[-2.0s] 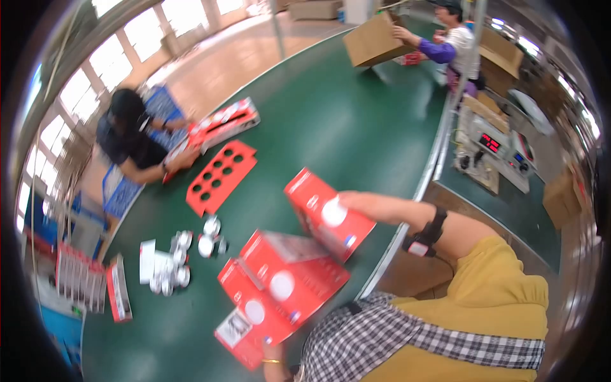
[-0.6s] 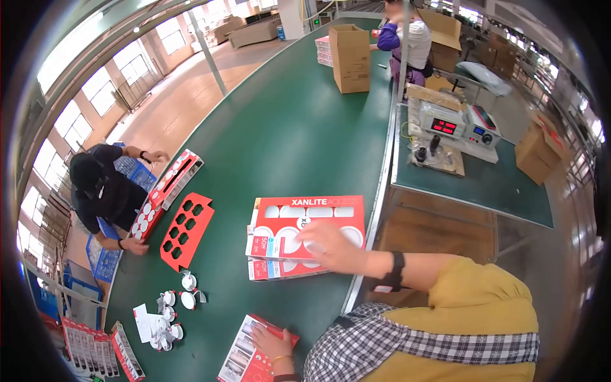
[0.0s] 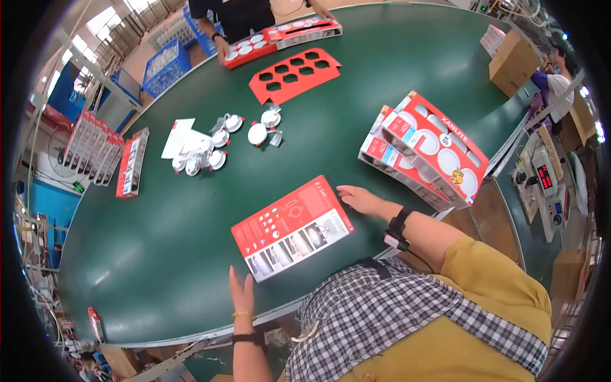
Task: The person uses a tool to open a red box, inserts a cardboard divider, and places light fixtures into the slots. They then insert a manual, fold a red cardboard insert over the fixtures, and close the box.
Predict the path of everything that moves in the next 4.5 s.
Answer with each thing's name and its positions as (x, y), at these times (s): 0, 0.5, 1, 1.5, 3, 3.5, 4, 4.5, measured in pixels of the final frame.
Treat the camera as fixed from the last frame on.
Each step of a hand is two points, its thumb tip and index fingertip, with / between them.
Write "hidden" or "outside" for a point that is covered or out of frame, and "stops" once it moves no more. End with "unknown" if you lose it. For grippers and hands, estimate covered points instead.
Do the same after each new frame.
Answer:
red Xanlite light box: (292, 227) (290, 245) (292, 240) (287, 244) (303, 235) (311, 237) (298, 242) (303, 244)
small metal blade tool: hidden hidden outside (267, 346) hidden (318, 212) (303, 225) (296, 214)
left hand: (249, 277)/(242, 267) (257, 299)/(248, 294) outside (280, 346)/(282, 347) (264, 266)/(257, 252) (292, 264)/(266, 228) (277, 260)/(251, 222) (273, 259)/(247, 218)
right hand: (343, 199)/(336, 189) (343, 217)/(328, 210) (348, 203)/(342, 201) (304, 255)/(299, 255) (291, 224)/(280, 206) (312, 228)/(298, 209) (291, 239)/(282, 205) (278, 239)/(276, 194)

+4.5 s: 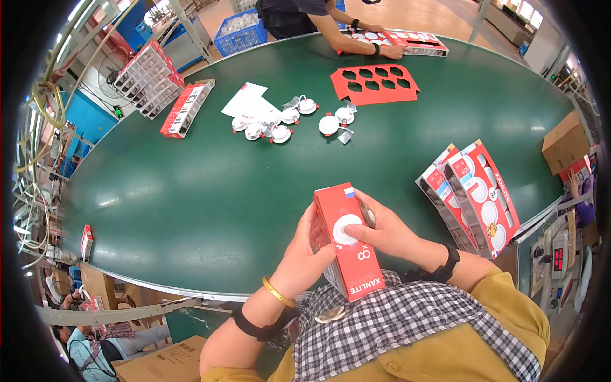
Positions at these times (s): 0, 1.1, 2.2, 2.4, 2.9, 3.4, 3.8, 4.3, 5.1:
red Xanlite light box: (346, 242) (347, 255) (327, 261) (327, 260) (326, 260) stops
small metal blade tool: (367, 213) (373, 193) (367, 204) stops
left hand: (334, 247)/(318, 200) (334, 280)/(333, 239) (322, 261)/(319, 255) (325, 260)/(320, 257) (327, 260)/(323, 258) (327, 260)/(324, 259) (313, 261)/(311, 255) (315, 269)/(323, 261) (324, 261)/(325, 257)
right hand: (346, 230)/(350, 188) (361, 201)/(350, 191) (359, 210)/(345, 199) stops

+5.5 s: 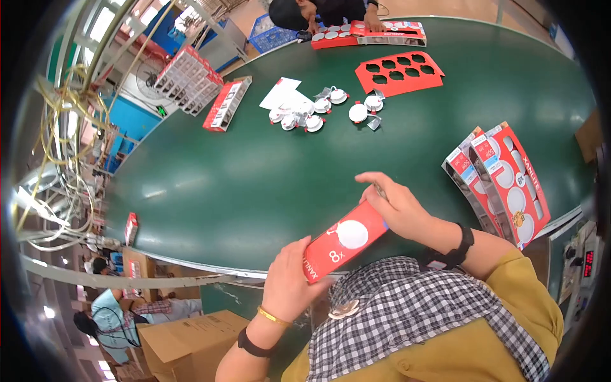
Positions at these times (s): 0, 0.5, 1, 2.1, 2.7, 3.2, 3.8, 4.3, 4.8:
red Xanlite light box: (346, 241) (346, 257) (340, 264) (347, 262) (343, 239) (361, 228) (362, 225) (354, 215) (360, 219)
small metal blade tool: (380, 192) hidden hidden hidden (356, 242) (352, 240) (350, 238) (372, 141) (399, 153)
left hand: (331, 283)/(309, 240) (330, 289)/(309, 255) (332, 290)/(312, 257) (326, 291)/(311, 257) (322, 229)/(297, 208) (357, 263)/(315, 230) (355, 264)/(315, 232) (310, 246)/(307, 195) (340, 203)/(345, 181)
right hand: (372, 193)/(361, 180) (368, 228)/(360, 219) (352, 244)/(342, 239) (383, 221)/(382, 213) (364, 240)/(358, 241) (358, 241)/(358, 243) (355, 238)/(357, 241) (366, 152)/(348, 145) (392, 161)/(382, 148)

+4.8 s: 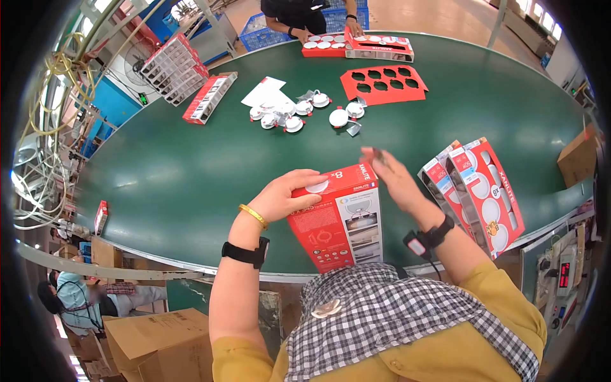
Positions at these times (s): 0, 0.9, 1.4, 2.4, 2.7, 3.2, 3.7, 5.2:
red Xanlite light box: (336, 218) (343, 213) (345, 219) (348, 222) (348, 223) (362, 213) (347, 215) (357, 225)
small metal blade tool: (379, 156) (382, 157) (376, 184) (379, 233) (396, 220) (386, 190) hidden (354, 165)
left hand: (318, 200)/(324, 179) (322, 204)/(316, 196) (330, 232)/(321, 223) (329, 237)/(323, 231) (330, 242)/(325, 236) (338, 209)/(327, 178) (337, 217)/(331, 189) (323, 228)/(320, 227)
right hand: (372, 163)/(362, 150) (370, 159)/(366, 161) (372, 189)/(361, 180) (379, 240)/(385, 232) (384, 227)/(391, 214) (381, 198)/(375, 183) (366, 207)/(357, 184) (353, 167)/(340, 161)

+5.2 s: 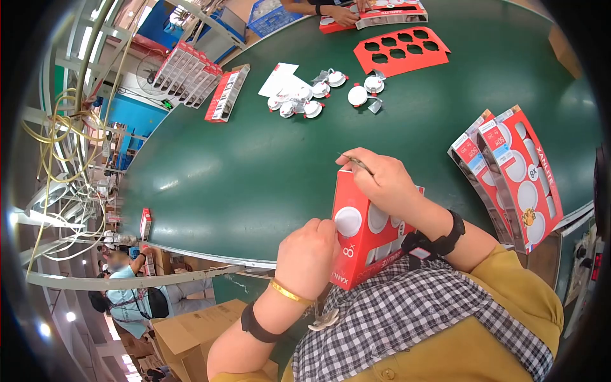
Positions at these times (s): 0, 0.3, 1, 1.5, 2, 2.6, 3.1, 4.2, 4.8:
red Xanlite light box: (368, 231) (370, 229) (369, 228) (372, 227) (373, 227) (378, 222) (372, 217) (371, 212) (372, 211)
small metal blade tool: (361, 164) (366, 163) (363, 164) (371, 161) (378, 158) (377, 149) (373, 147) stops
left hand: (332, 235)/(329, 235) (326, 231)/(323, 230) (333, 231)/(327, 234) (336, 228)/(330, 231) (331, 229)/(334, 218) (349, 221)/(350, 215) (348, 218)/(347, 210) (341, 214)/(343, 204) (339, 214)/(345, 207)
right hand: (359, 169)/(346, 161) (364, 167)/(350, 158) (362, 166)/(348, 157) (369, 164)/(355, 155) (376, 163)/(361, 153) (376, 159)/(357, 151) (370, 155)/(353, 150) stops

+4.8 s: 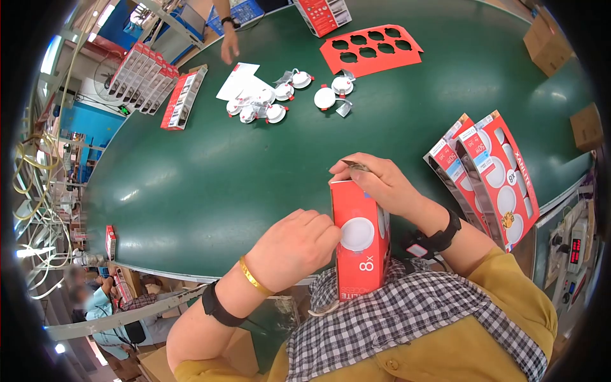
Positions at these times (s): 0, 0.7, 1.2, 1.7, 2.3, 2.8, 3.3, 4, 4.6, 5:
red Xanlite light box: (360, 240) (359, 240) (362, 237) (361, 237) (363, 238) (362, 238) (366, 241) (387, 238) (311, 258) (291, 252)
small metal blade tool: (357, 165) (353, 166) (355, 166) (355, 165) (356, 164) (362, 160) (366, 158) (391, 154) (278, 208) hidden
left hand: (323, 244)/(331, 238) (326, 250)/(332, 240) (326, 245)/(332, 237) (330, 244)/(334, 238) (333, 250)/(338, 243) (325, 239)/(323, 246) (338, 240)/(334, 257) (342, 237)/(342, 249) (343, 281)/(319, 262) (314, 286)/(289, 268)
right hand: (355, 174)/(336, 167) (352, 174)/(334, 168) (353, 174)/(336, 168) (352, 174)/(335, 168) (354, 171)/(337, 168) (360, 169)/(341, 165) (365, 167)/(346, 165) (390, 163)/(370, 162) (286, 214)/(274, 201) (269, 331)/(260, 328)

